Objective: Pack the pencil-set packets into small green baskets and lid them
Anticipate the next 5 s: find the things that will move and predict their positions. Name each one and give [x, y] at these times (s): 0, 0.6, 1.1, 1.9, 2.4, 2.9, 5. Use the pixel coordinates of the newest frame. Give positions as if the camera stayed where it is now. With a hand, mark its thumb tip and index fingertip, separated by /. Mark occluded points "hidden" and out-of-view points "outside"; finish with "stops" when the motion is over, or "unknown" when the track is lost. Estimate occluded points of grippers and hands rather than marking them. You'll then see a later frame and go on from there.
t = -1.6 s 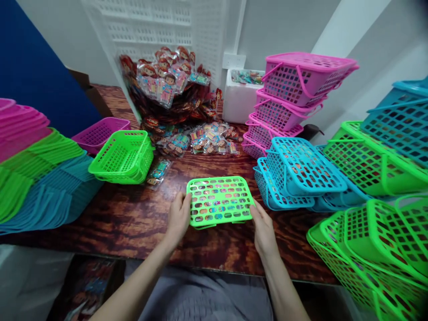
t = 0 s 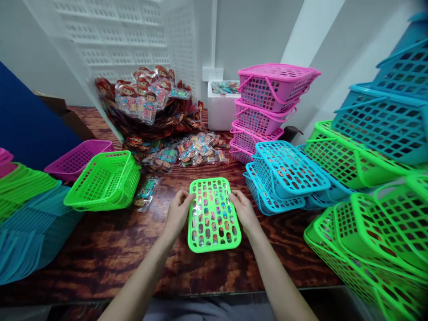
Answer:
lidded green basket filled with packets: [213, 214] [212, 214] [216, 214] [218, 216] [228, 221] [219, 218] [244, 308]
left hand: [193, 194]/[190, 200] [191, 189]/[189, 189] [195, 181]/[193, 187] [207, 179]/[204, 183] [201, 187]/[199, 194] [185, 208]/[184, 210] [242, 258]/[252, 245]
right hand: [230, 194]/[227, 194] [227, 184]/[226, 182] [217, 173]/[224, 182] [208, 178]/[216, 182] [207, 182]/[206, 187] [253, 196]/[247, 193] unknown

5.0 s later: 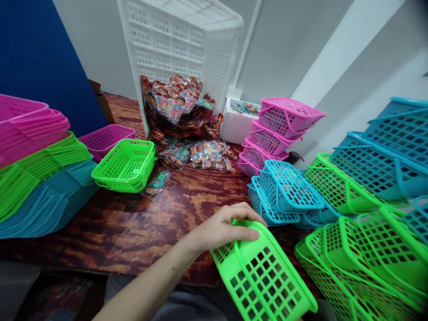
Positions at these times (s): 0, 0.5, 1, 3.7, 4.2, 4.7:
lidded green basket filled with packets: [262, 273] [280, 282] [217, 232] hidden hidden [292, 166]
small green basket with handles: [125, 162] [125, 162] [125, 162] [127, 161] [122, 166] [130, 186]
nested small green baskets: [126, 178] [126, 178] [126, 178] [128, 169] [125, 175] [133, 196]
left hand: [263, 237]/[268, 231] [281, 239]/[280, 241] [190, 193]/[199, 195] [141, 181]/[141, 170] [123, 178]/[128, 179] [122, 213]/[131, 209]

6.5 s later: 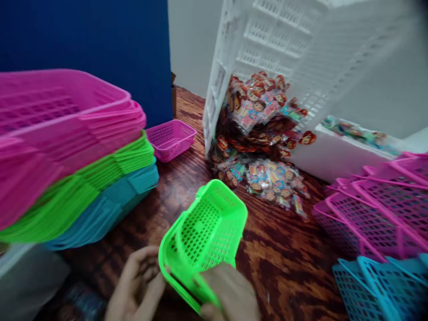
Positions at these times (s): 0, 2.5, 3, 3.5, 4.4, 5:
small green basket with handles: [206, 236] hidden hidden [307, 248] [320, 249] [326, 246]
nested small green baskets: [201, 254] hidden hidden hidden [184, 166] [186, 171]

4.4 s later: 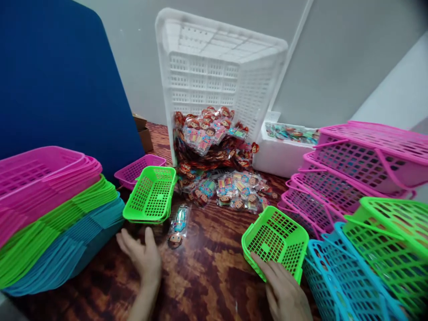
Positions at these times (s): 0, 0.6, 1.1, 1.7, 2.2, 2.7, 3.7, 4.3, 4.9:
bunch of teal pencil-set packets: [205, 189] [209, 186] [212, 187] [206, 262] [200, 281] [198, 299] [196, 309] [198, 312] [204, 308]
teal doll pencil-set packet: [179, 225] [179, 225] [179, 225] [179, 225] [179, 225] [179, 225] [179, 225] [179, 225] [174, 235]
blue and pink doll pencil-set packet: hidden hidden [223, 184] [210, 221] stops
left hand: [155, 226]/[132, 222] [211, 189]/[207, 183] [211, 194]/[204, 191] [189, 262]/[196, 263] [177, 293]/[184, 258] [170, 309]/[184, 271] [174, 304]/[183, 265] [184, 306]/[191, 305] outside/[202, 297]
right hand: [272, 281]/[252, 256] [218, 236]/[213, 217] [223, 194]/[230, 186] [222, 271]/[209, 250] [216, 298]/[213, 273] [219, 295]/[213, 285] [213, 302]/[213, 295] [207, 276]/[203, 287] [189, 229]/[184, 227]

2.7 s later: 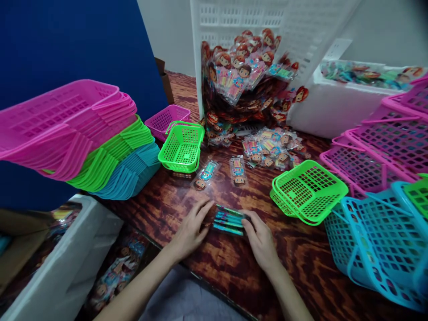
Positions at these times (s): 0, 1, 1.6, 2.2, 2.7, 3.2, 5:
teal doll pencil-set packet: [207, 174] [207, 174] [207, 174] [205, 179] [234, 161] hidden hidden
left hand: [204, 224]/[214, 202] [207, 222]/[213, 199] [215, 224]/[220, 224] [213, 239]/[227, 222] [216, 236]/[224, 229] [218, 231]/[223, 225] unknown
right hand: [244, 221]/[239, 215] [239, 225]/[237, 221] [235, 208]/[230, 215] [215, 175]/[210, 174] [239, 166]/[238, 169] [232, 164]/[231, 163] [237, 152]/[241, 147]

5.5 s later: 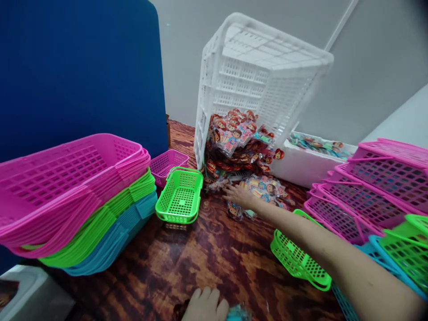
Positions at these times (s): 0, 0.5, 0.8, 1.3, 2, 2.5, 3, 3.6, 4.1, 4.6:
bunch of teal pencil-set packets: hidden [235, 317] [223, 313] outside outside outside outside outside outside outside
bunch of pink pencil-set packets: hidden [225, 197] [207, 257] [227, 299] [228, 306] [220, 305] [216, 301] [218, 299] [219, 304] outside
right hand: [236, 200]/[225, 197] [232, 204]/[228, 195] [224, 270]/[219, 256] outside/[228, 284] [239, 299]/[228, 292] [227, 314]/[214, 283] [224, 320]/[213, 288] [226, 315]/[209, 285] outside/[225, 311] outside

